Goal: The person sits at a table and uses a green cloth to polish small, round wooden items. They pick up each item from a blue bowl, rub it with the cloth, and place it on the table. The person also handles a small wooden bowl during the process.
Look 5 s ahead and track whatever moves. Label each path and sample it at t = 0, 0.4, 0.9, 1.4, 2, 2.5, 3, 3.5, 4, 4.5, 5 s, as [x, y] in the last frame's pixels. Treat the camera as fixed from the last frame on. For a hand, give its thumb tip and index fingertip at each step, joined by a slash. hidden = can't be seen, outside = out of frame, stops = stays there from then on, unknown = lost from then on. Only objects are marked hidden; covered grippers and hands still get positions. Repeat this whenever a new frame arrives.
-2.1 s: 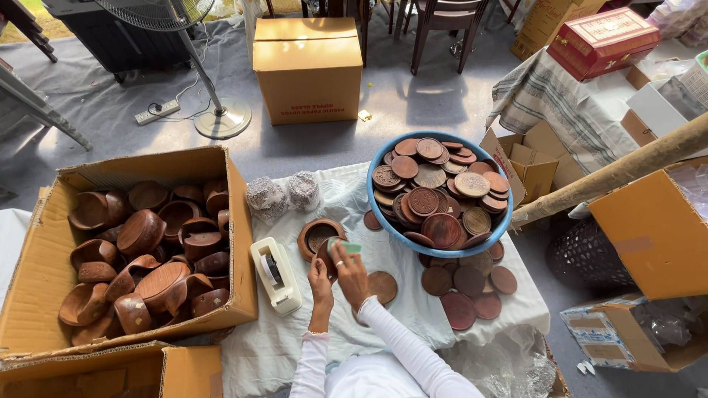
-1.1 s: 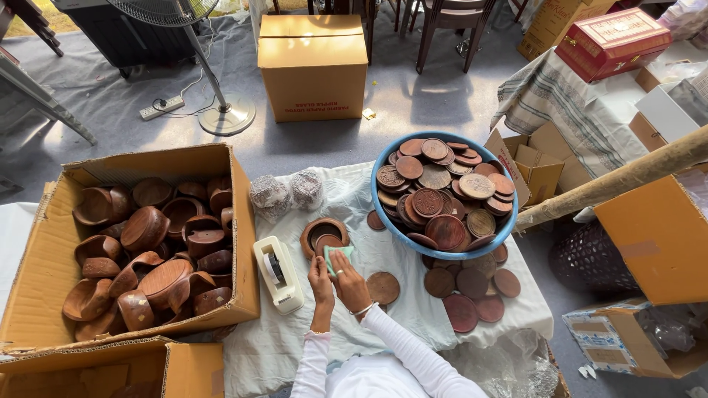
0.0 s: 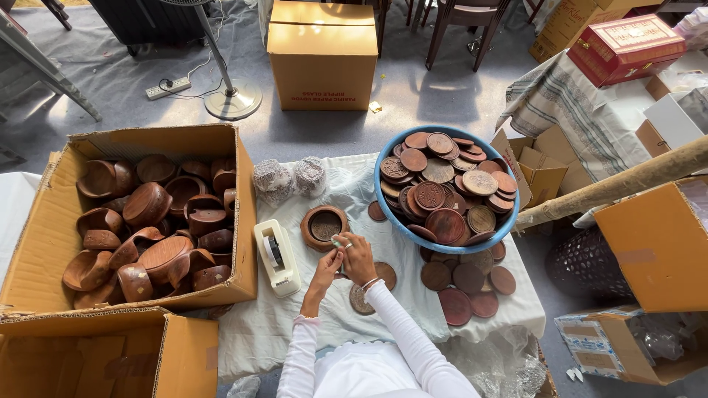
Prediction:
green cloth: [341, 243] [357, 254] [343, 242] [347, 267] [350, 241] [358, 248] [357, 233] [359, 244] [351, 248] [353, 251] [340, 237]
reddish-brown wooden coaster: [341, 259] [344, 253] [342, 257] [341, 242] [339, 247] [334, 233] [345, 248] [339, 237] [340, 265] [336, 243] [329, 242]
left hand: [339, 251]/[348, 249] [335, 252]/[341, 244] [342, 252]/[341, 244] [330, 244]/[330, 240] [334, 241]/[332, 235] [327, 236]/[321, 235] [341, 245]/[336, 243] [335, 240]/[331, 237] [335, 244]/[334, 242] [324, 241]/[315, 231] [306, 239]/[330, 227]
right hand: [338, 250]/[332, 236] [360, 240]/[355, 234] [346, 249]/[339, 238] [359, 250]/[358, 246] [348, 235]/[343, 227] [352, 240]/[355, 232] [358, 230]/[357, 219] [353, 231]/[355, 217] [347, 253]/[344, 240] [350, 242]/[356, 228] [332, 252]/[329, 234]

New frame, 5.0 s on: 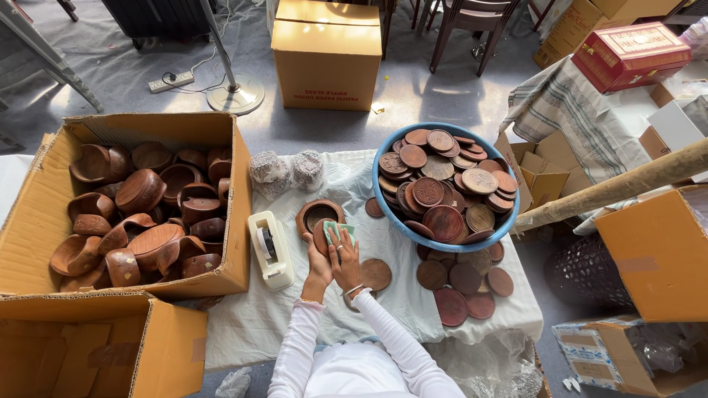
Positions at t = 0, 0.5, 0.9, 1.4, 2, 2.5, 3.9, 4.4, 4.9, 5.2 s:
green cloth: [337, 231] [333, 225] [328, 243] [344, 236] [334, 229] [330, 231] [333, 234] [323, 244] [343, 259] [328, 247]
left hand: [303, 233]/[328, 222] [315, 235]/[345, 227] [302, 236]/[329, 225] [308, 242]/[338, 232] [308, 239]/[331, 226] [313, 236]/[335, 227] [330, 241]/[334, 234] [324, 251]/[325, 243] [332, 244]/[327, 236] [329, 250]/[328, 246]
right hand: [329, 246]/[327, 228] [319, 249]/[322, 223] [315, 261]/[324, 238] [329, 245]/[340, 225] [336, 238]/[337, 220] [331, 240]/[330, 222] [336, 242]/[337, 224] [325, 246]/[316, 236] [351, 233]/[345, 228] [331, 247]/[324, 237]

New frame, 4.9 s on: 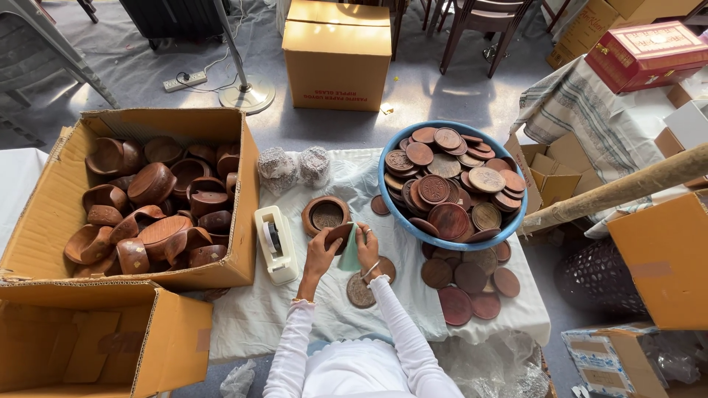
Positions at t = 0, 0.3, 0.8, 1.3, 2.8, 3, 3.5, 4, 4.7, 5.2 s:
green cloth: [351, 252] [336, 238] [346, 248] [340, 255] [357, 284] [360, 287] [361, 288] [363, 279] [354, 284] [354, 282]
reddish-brown wooden coaster: [338, 237] [333, 244] [334, 235] [328, 228] [320, 217] stops
left hand: [339, 236]/[335, 228] [337, 242]/[336, 239] [332, 237]/[331, 232] [324, 231]/[323, 232] [327, 228]/[330, 212] [326, 226]/[331, 209] [335, 232]/[336, 214] [331, 258]/[323, 239] [346, 229]/[324, 210] [343, 229]/[328, 211]
right hand: [359, 227]/[353, 222] [338, 238]/[332, 228] [354, 225]/[348, 219] [348, 232]/[345, 228] [345, 261]/[350, 261] [347, 268]/[353, 265] [351, 268]/[355, 267] [353, 271]/[355, 254] [366, 309]/[344, 265] [366, 306]/[348, 267]

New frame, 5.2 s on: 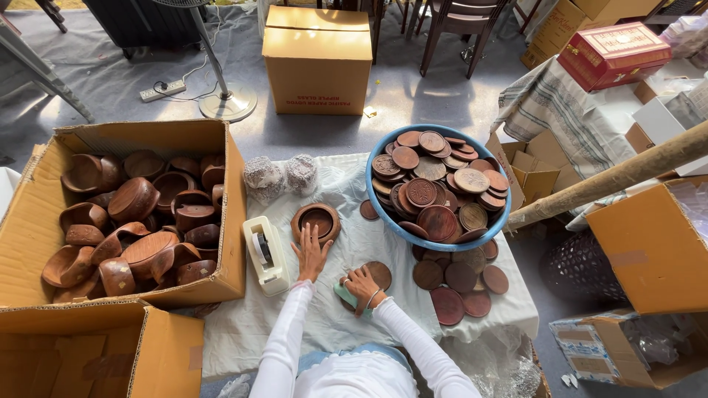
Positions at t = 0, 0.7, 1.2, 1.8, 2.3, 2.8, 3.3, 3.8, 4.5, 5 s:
green cloth: [346, 293] [357, 259] [333, 255] [333, 249] [336, 238] [341, 250] [330, 253] [317, 248] [317, 251] [332, 250]
grey-brown carved wooden coaster: [354, 296] [337, 262] [329, 263] hidden hidden [334, 251] [328, 257] hidden hidden [327, 255]
left hand: [333, 240]/[316, 223] [336, 259]/[341, 257] [316, 251]/[337, 247] [320, 254]/[336, 247] [318, 250]/[336, 243] [316, 250]/[335, 239] [318, 249]/[333, 248] [299, 246]/[320, 237] [292, 250]/[315, 234] [327, 258]/[332, 242]
right hand: [360, 317]/[340, 279] [342, 256]/[350, 248] [327, 250]/[332, 225] [331, 240]/[338, 219] [325, 249]/[331, 226] [348, 239]/[347, 230] [319, 250]/[320, 238] [317, 255]/[315, 235] [322, 251]/[325, 230] [332, 241]/[328, 233]

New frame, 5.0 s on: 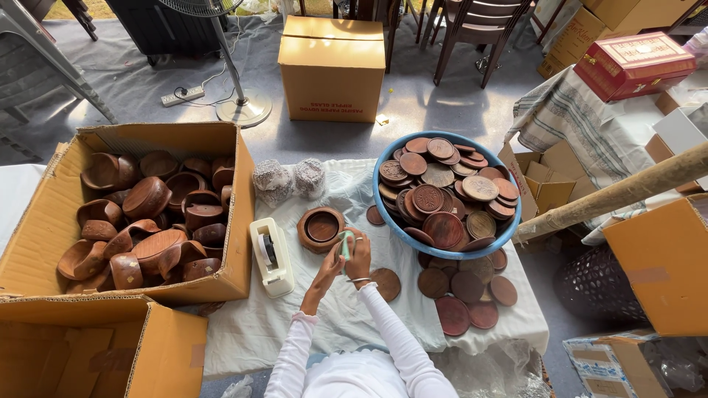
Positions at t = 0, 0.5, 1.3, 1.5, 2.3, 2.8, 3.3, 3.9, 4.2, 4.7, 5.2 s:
green cloth: [346, 245] [336, 246] [333, 237] [343, 245] [327, 244] [342, 261] [330, 245] [346, 257] [333, 242] [346, 260] [337, 263]
grey-brown carved wooden coaster: [341, 251] [339, 252] [338, 254] [337, 254] [335, 248] [334, 245] [332, 255] [341, 245] [333, 257] [336, 254] [332, 265]
left hand: [341, 253]/[346, 239] [329, 247]/[340, 248] [333, 248]/[342, 250] [353, 255]/[344, 241] [340, 255]/[338, 248] [332, 244]/[330, 239] [334, 255]/[334, 248] [332, 248]/[330, 240] [337, 262]/[335, 255] [340, 259]/[336, 254] [338, 268]/[338, 264]
right hand: [347, 237]/[343, 229] [333, 247]/[329, 237] [334, 247]/[334, 232] [340, 244]/[341, 232] [336, 245]/[333, 242] [350, 244]/[348, 238] [332, 253]/[328, 242] [345, 249]/[363, 238] [337, 248]/[339, 236] [346, 246]/[345, 240] [329, 256]/[332, 255]

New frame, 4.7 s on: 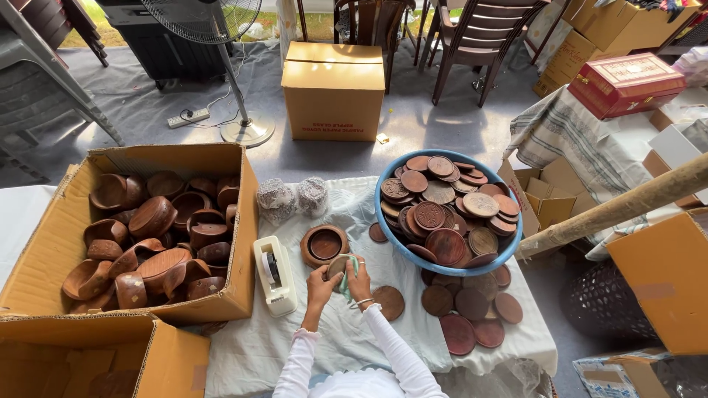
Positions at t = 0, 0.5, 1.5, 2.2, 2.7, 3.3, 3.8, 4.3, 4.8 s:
green cloth: [348, 274] [340, 277] [336, 270] [324, 272] [348, 264] [344, 261] [335, 268] [348, 281] [349, 275]
grey-brown carved wooden coaster: [338, 269] [335, 280] [334, 279] [332, 274] [330, 270] [340, 278] [341, 286] [335, 267] [336, 273]
left hand: [343, 274]/[338, 269] [340, 283]/[341, 279] [337, 280]/[337, 274] [333, 281]/[332, 275] [331, 269]/[325, 260] [340, 277]/[341, 264] [343, 280]/[341, 273] [337, 265]/[333, 255] [335, 266]/[335, 259]
right hand: [348, 260]/[347, 255] [332, 270]/[334, 269] [330, 272]/[329, 264] [330, 278]/[322, 259] [349, 267]/[349, 259] [347, 259]/[342, 255] [350, 260]/[349, 253] [354, 259]/[349, 251] [352, 253]/[347, 247]

